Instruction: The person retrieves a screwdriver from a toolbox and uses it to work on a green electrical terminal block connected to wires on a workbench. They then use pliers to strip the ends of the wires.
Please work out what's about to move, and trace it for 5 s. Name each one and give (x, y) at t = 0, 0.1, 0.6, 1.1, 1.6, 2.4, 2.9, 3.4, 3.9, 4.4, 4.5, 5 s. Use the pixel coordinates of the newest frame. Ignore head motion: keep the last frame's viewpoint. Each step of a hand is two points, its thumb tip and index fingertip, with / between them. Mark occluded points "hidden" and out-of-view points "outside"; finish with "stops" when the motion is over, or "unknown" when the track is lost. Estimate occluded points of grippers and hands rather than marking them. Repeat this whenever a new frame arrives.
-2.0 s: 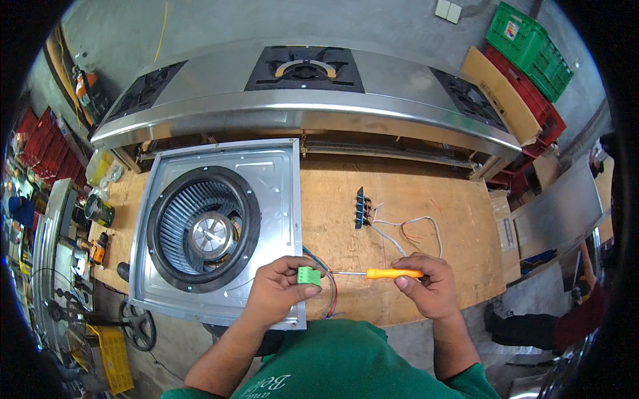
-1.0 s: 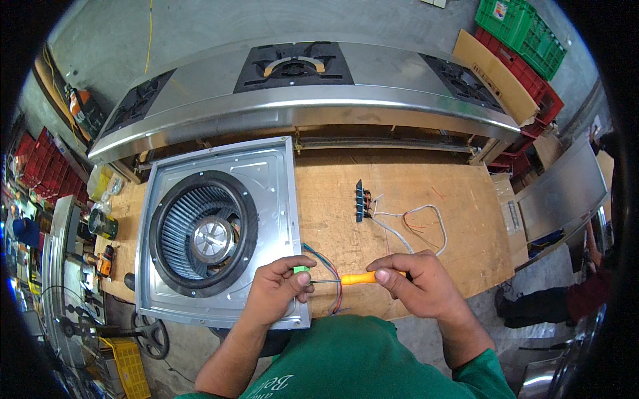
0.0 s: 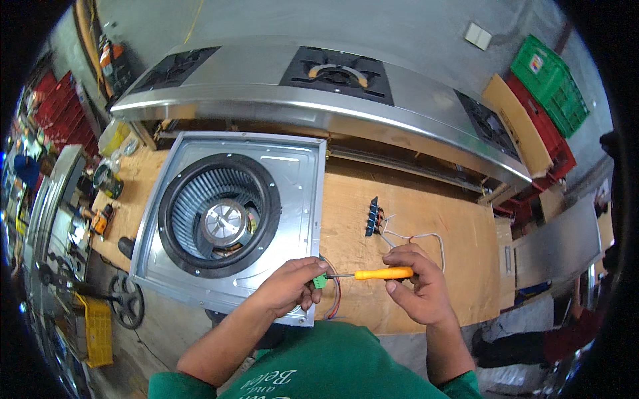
yellow-handled screwdriver: (372, 274) (368, 273) (370, 270) (409, 275) (413, 298) stops
green terminal block: (319, 281) (322, 281) (324, 281) (331, 279) (381, 294) (389, 290) (399, 281) hidden hidden hidden hidden hidden
bundle of colored fan wires: (336, 285) (336, 285) (336, 285) (336, 285) (336, 285) (353, 288) (375, 279) (371, 289) (383, 283) (393, 282) stops
left hand: (322, 262)/(331, 274) (326, 263)/(332, 276) (330, 263)/(335, 279) (334, 290)/(334, 268) (382, 301)/(378, 284) (350, 292)/(342, 281) (362, 279)/(357, 269) (363, 295)/(356, 281) (372, 291)/(366, 281) (384, 287)/(380, 282) stops
right hand: (388, 278)/(386, 258) (390, 275)/(387, 259) (390, 269)/(387, 256) (411, 278)/(412, 271) (412, 286)/(415, 277) (389, 293)/(385, 289) (396, 282)/(386, 280) (371, 285)/(361, 292) (385, 282)/(378, 287) (391, 278)/(386, 282) stops

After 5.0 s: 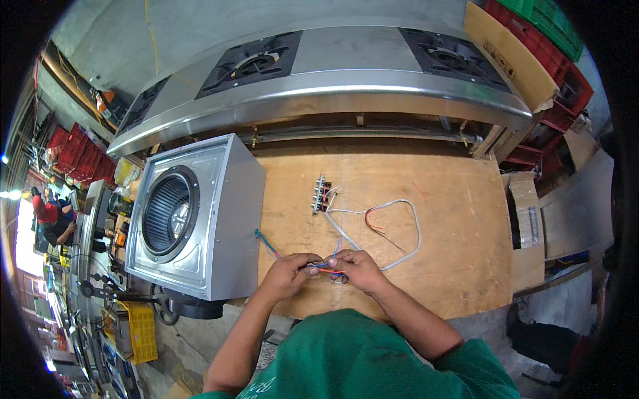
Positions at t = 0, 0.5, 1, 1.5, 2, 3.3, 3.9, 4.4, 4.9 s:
bundle of colored fan wires: (316, 265) (315, 266) (308, 268) (296, 277) (296, 279) (306, 276) (315, 284) (322, 270) (340, 256)
left hand: (317, 269)/(317, 263) (312, 265)/(309, 266) (305, 256)/(308, 258) (303, 277)/(304, 258) (293, 260)/(296, 256) (307, 273)/(306, 270) (329, 277)/(327, 274) (305, 298)/(297, 275) (248, 325)/(250, 323)
right hand: (329, 262)/(326, 265) (333, 260)/(331, 260) (337, 262)/(336, 261) (339, 277)/(337, 266) (315, 286)/(317, 291) (317, 275)/(317, 274) (337, 261)/(341, 263) (342, 242)/(347, 242) (356, 232)/(364, 233)

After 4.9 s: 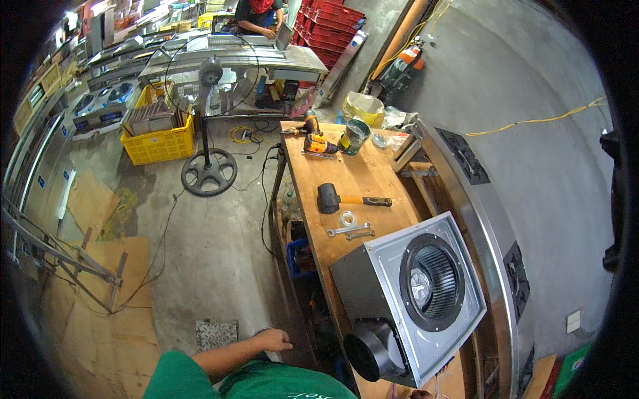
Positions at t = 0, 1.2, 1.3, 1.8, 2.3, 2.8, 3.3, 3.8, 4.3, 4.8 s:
bundle of colored fan wires: (397, 391) hidden hidden hidden outside (431, 389) outside (447, 382) (444, 388) (448, 389)
orange and black pliers: (292, 132) (284, 131) (291, 128) (301, 102) (372, 211) (459, 392) outside outside outside outside
left hand: (292, 349)/(285, 343) (275, 138)/(269, 145) (278, 136)/(274, 142) (290, 107)/(280, 106) unknown
right hand: (416, 390)/(414, 393) outside outside outside outside outside/(451, 395) outside (414, 394)/(418, 385) outside outside

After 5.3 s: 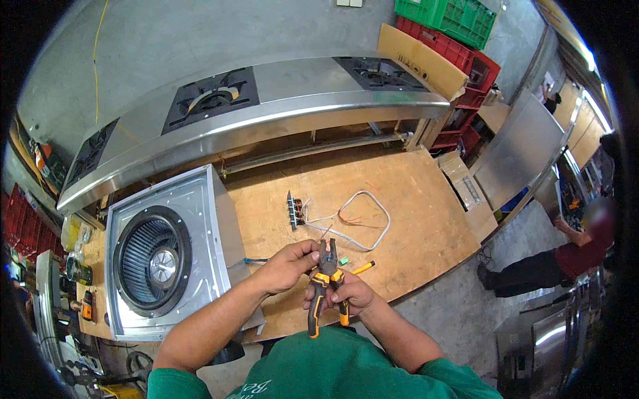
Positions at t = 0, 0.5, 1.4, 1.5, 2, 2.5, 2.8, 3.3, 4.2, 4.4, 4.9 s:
bundle of colored fan wires: (312, 252) (311, 254) (315, 271) (312, 271) (313, 279) (302, 265) (305, 255) (312, 259) (312, 276) stops
orange and black pliers: (329, 278) (328, 279) (331, 290) (330, 287) (337, 293) (355, 283) (361, 278) (356, 275) (336, 271) (336, 270) (331, 264)
left hand: (320, 255)/(326, 259) (320, 256)/(327, 259) (322, 275)/(317, 274) (323, 278)/(316, 276) (331, 301)/(319, 279) (323, 277)/(298, 272) (317, 260)/(308, 254) (317, 257)/(315, 263) (319, 283)/(322, 278) (318, 287)/(324, 281) (332, 282)/(318, 275)
right hand: (336, 300)/(311, 277) (335, 301)/(311, 279) (321, 304)/(320, 282) (322, 309)/(318, 284) (336, 310)/(328, 302) (356, 285)/(336, 277) (359, 288)/(341, 273) (355, 291)/(358, 251) (341, 272)/(335, 241) (337, 272)/(333, 243) (323, 270)/(326, 256)

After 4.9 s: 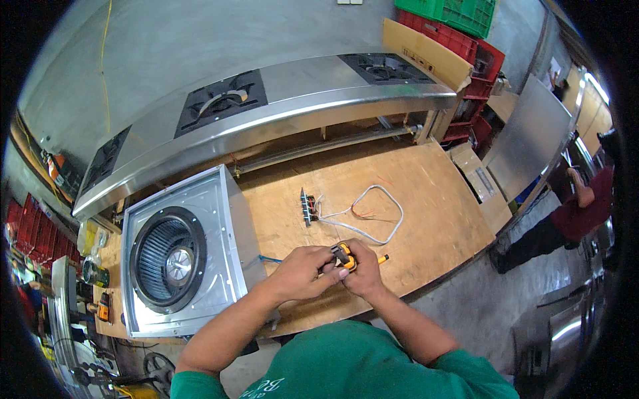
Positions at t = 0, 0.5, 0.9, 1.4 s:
bundle of colored fan wires: (321, 267) (316, 257) (324, 268) (317, 247)
orange and black pliers: (343, 257) (332, 247) (369, 239) (413, 241)
left hand: (344, 274)/(330, 268) (341, 259)/(323, 258) (340, 260)/(315, 263) (319, 239)/(321, 249)
right hand: (336, 263)/(338, 250) (320, 270)/(317, 260) (358, 243)/(361, 234) (413, 251)/(420, 236)

